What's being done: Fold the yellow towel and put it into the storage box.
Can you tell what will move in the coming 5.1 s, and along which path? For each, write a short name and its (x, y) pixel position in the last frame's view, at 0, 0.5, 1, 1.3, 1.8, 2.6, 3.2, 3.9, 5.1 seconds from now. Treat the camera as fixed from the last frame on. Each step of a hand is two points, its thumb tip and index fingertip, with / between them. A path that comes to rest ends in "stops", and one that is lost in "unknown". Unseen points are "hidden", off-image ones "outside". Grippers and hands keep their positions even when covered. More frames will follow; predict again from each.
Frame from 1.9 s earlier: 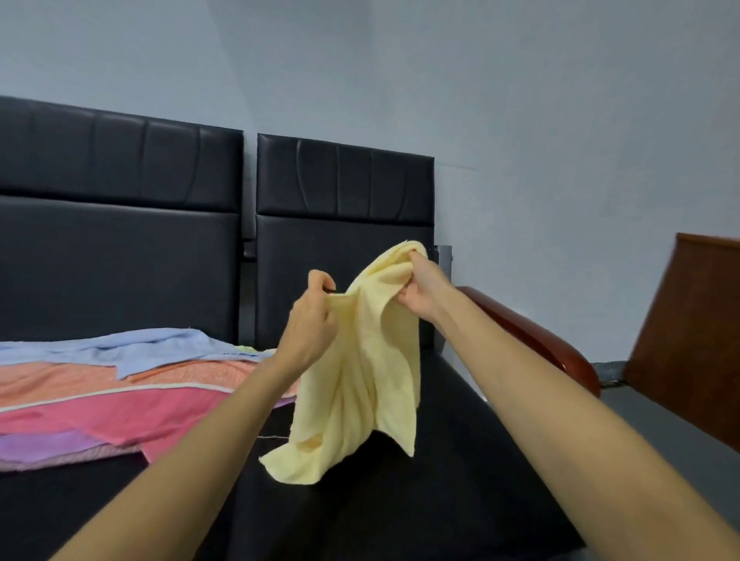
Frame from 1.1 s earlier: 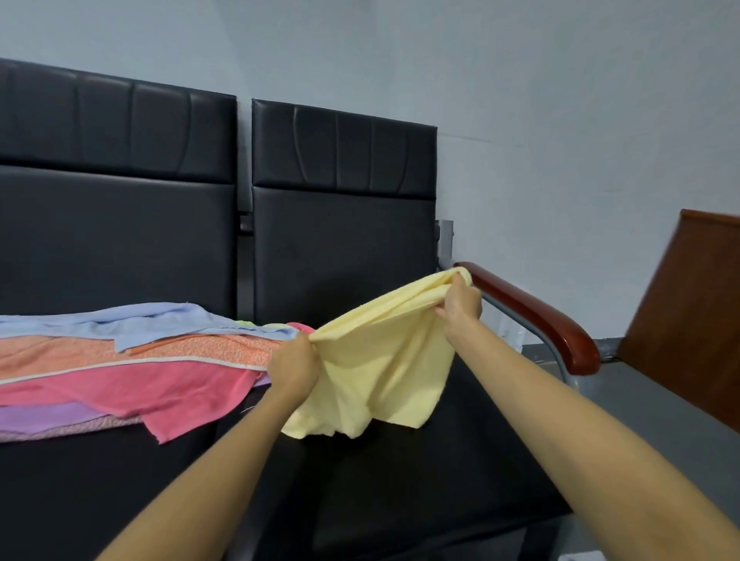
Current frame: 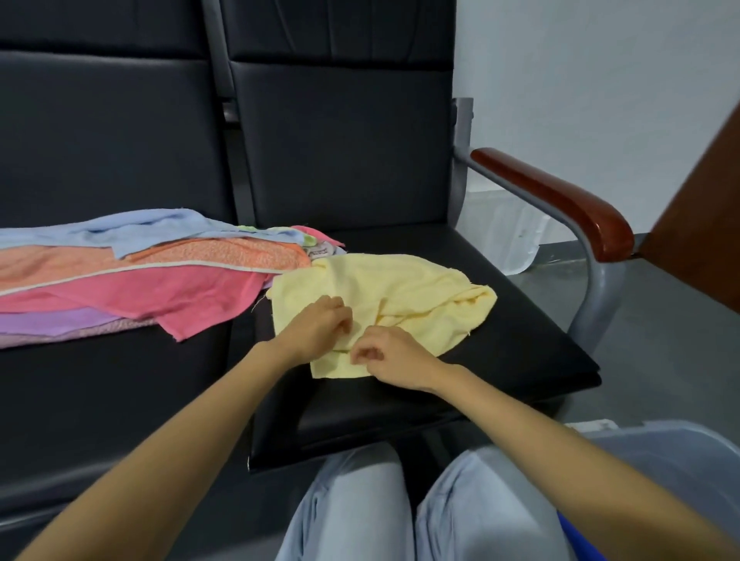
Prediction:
yellow towel: (387, 303) (380, 301) (379, 301) (381, 300) (388, 297) (411, 292) (353, 267) (364, 201) (385, 126)
left hand: (339, 322)/(345, 320) (321, 301)/(317, 319) (325, 339)/(329, 341) (347, 332)/(332, 336) (336, 303)/(333, 311) (334, 276)/(340, 272) (236, 167)/(254, 161) (184, 65)/(202, 67) (228, 18)/(248, 26)
right hand: (368, 359)/(352, 365) (374, 357)/(365, 346) (363, 347)/(363, 350) (358, 342)/(357, 352) (343, 335)/(351, 336) (353, 284)/(355, 273) (462, 298)/(472, 301) (550, 92)/(532, 115) (582, 50)/(565, 43)

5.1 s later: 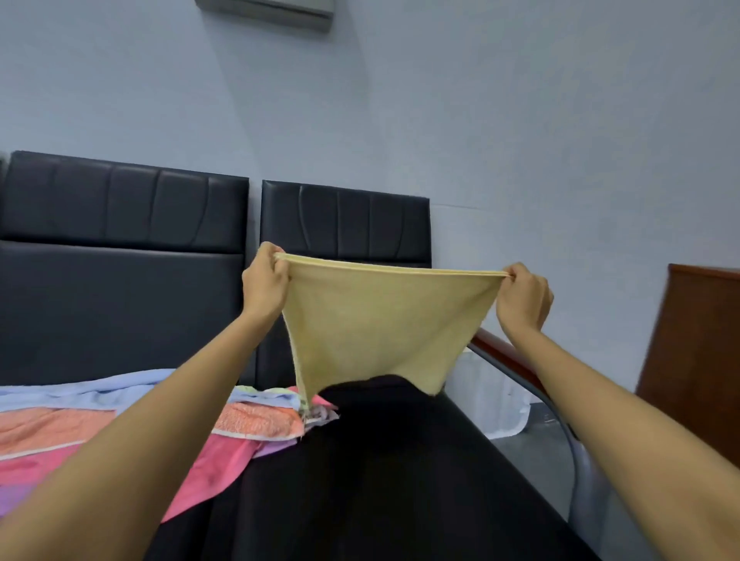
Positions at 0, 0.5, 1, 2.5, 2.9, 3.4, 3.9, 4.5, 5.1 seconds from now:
yellow towel: (379, 324) (402, 537) (383, 518) (367, 521) (407, 532) (410, 529) (413, 537) outside outside
left hand: (274, 258)/(286, 260) (278, 440)/(285, 450) (268, 444)/(270, 454) (344, 394)/(345, 406) (388, 489)/(401, 473) (394, 500)/(389, 499) (374, 509)/(386, 505) outside outside
right hand: (519, 280)/(507, 272) (541, 481)/(550, 502) (492, 440)/(495, 452) (355, 466)/(340, 465) (437, 489)/(442, 507) (455, 501)/(451, 509) (434, 518)/(446, 485) outside outside

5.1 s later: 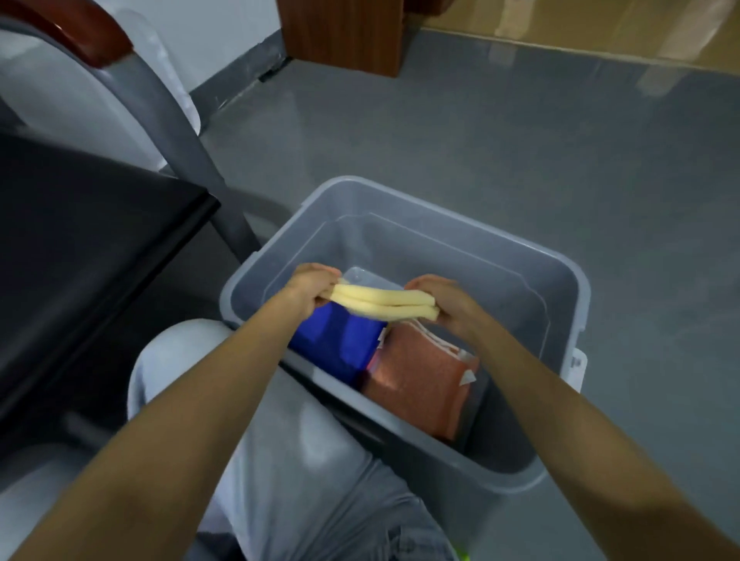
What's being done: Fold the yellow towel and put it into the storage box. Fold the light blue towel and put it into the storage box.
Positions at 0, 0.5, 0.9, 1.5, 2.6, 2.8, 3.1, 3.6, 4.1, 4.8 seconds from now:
yellow towel: (379, 302) (334, 319) (242, 320) stops
left hand: (332, 282)/(342, 278) (278, 309)/(283, 311) (261, 272)/(272, 284) outside outside outside outside outside (23, 287)/(19, 278) outside
right hand: (411, 293)/(407, 293) (355, 382)/(349, 380) (338, 301)/(337, 311) outside outside outside outside outside outside outside

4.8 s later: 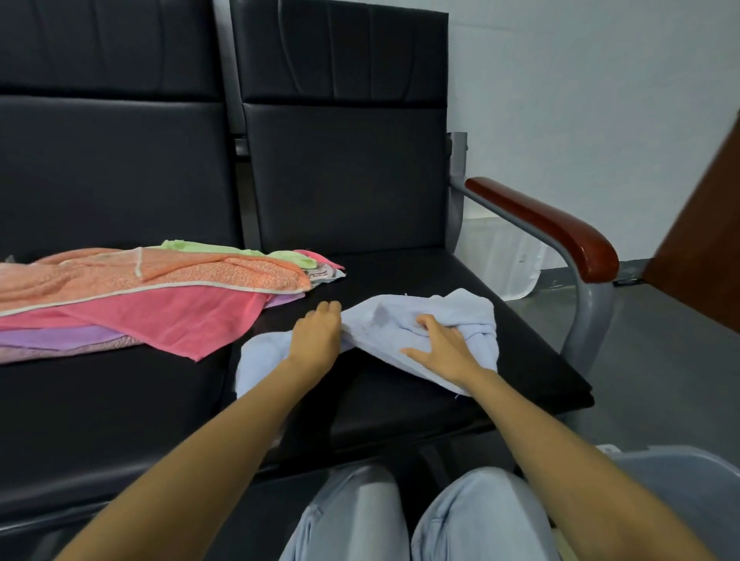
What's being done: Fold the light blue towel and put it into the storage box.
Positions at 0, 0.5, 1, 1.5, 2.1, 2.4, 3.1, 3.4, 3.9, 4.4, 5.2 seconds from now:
light blue towel: (376, 333) (391, 332) (391, 330) (392, 330) (380, 302) (383, 305) (373, 321) (374, 324) (370, 323) (370, 324) (366, 344)
left hand: (337, 329)/(331, 315) (351, 305)/(339, 323) (337, 280)/(341, 269) (380, 318)/(355, 306) (300, 292)/(303, 288) (345, 293)/(349, 280) (352, 319)/(352, 306) (344, 319)/(344, 317) (338, 319)/(335, 300) (336, 292)/(353, 291) (278, 247)/(302, 247)
right hand: (402, 346)/(416, 319) (420, 343)/(402, 288) (455, 273)/(450, 280) (397, 356)/(398, 322) (461, 275)/(464, 271) (426, 281)/(442, 270) (390, 320)/(383, 316) (404, 326)/(391, 315) (374, 333)/(376, 319) (356, 304)/(369, 312) (364, 329)/(382, 313)

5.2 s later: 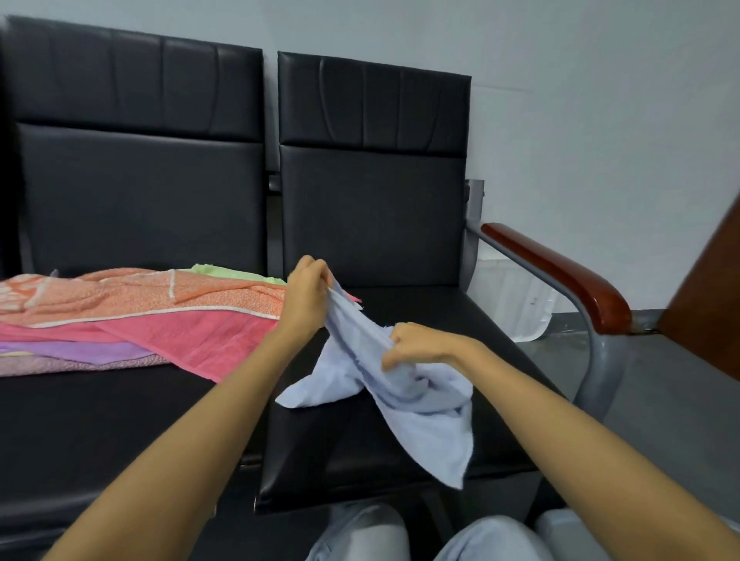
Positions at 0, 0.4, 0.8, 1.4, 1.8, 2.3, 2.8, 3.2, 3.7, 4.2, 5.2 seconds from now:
light blue towel: (391, 382) (363, 349) (381, 305) (411, 270) (391, 305) (415, 239) (424, 430) (411, 387) (402, 393) (416, 388) (444, 394)
left hand: (309, 281)/(331, 283) (273, 256)/(292, 259) (280, 205)/(294, 213) (282, 142)/(299, 161) (290, 175)/(300, 185) (300, 186)/(315, 186) (315, 363)/(317, 369) (313, 328)/(312, 324) (331, 355)/(306, 357) (320, 334)/(313, 341) (423, 371)/(417, 354)
right hand: (383, 365)/(402, 351) (460, 316)/(456, 311) (520, 241)/(503, 222) (571, 161)/(562, 184) (524, 192)/(512, 202) (551, 201)/(543, 204) (518, 380)/(529, 397) (490, 334)/(486, 331) (478, 359)/(471, 330) (380, 357)/(388, 340) (473, 372)/(475, 375)

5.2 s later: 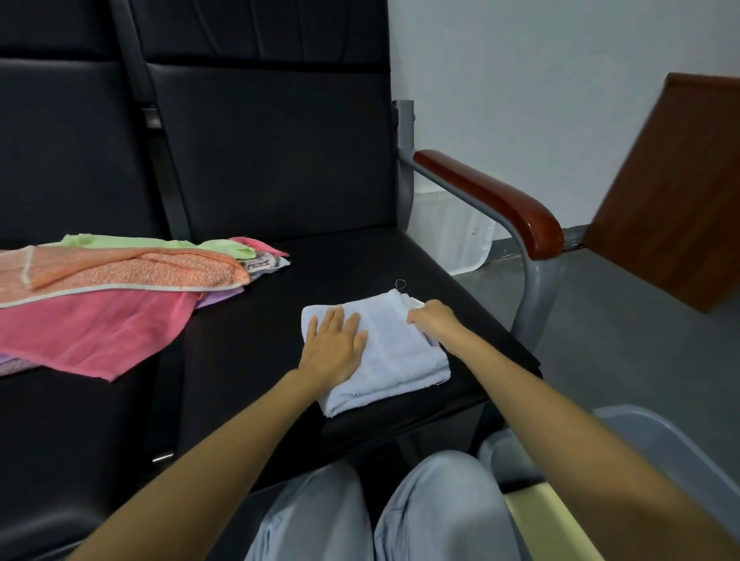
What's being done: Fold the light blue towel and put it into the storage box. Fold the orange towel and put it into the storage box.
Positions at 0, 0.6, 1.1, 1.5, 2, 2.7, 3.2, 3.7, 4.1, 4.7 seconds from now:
light blue towel: (376, 352) (378, 359) (675, 439) outside outside outside outside outside hidden hidden
left hand: (358, 326)/(351, 308) (354, 350)/(329, 315) (563, 358)/(573, 364) outside outside outside outside (614, 445)/(604, 443) (345, 348)/(345, 348) (78, 316)/(74, 278)
right hand: (411, 318)/(415, 319) (402, 339)/(418, 334) (651, 399)/(642, 392) outside outside outside outside (660, 513)/(663, 504) (381, 355)/(384, 355) (157, 310)/(147, 265)

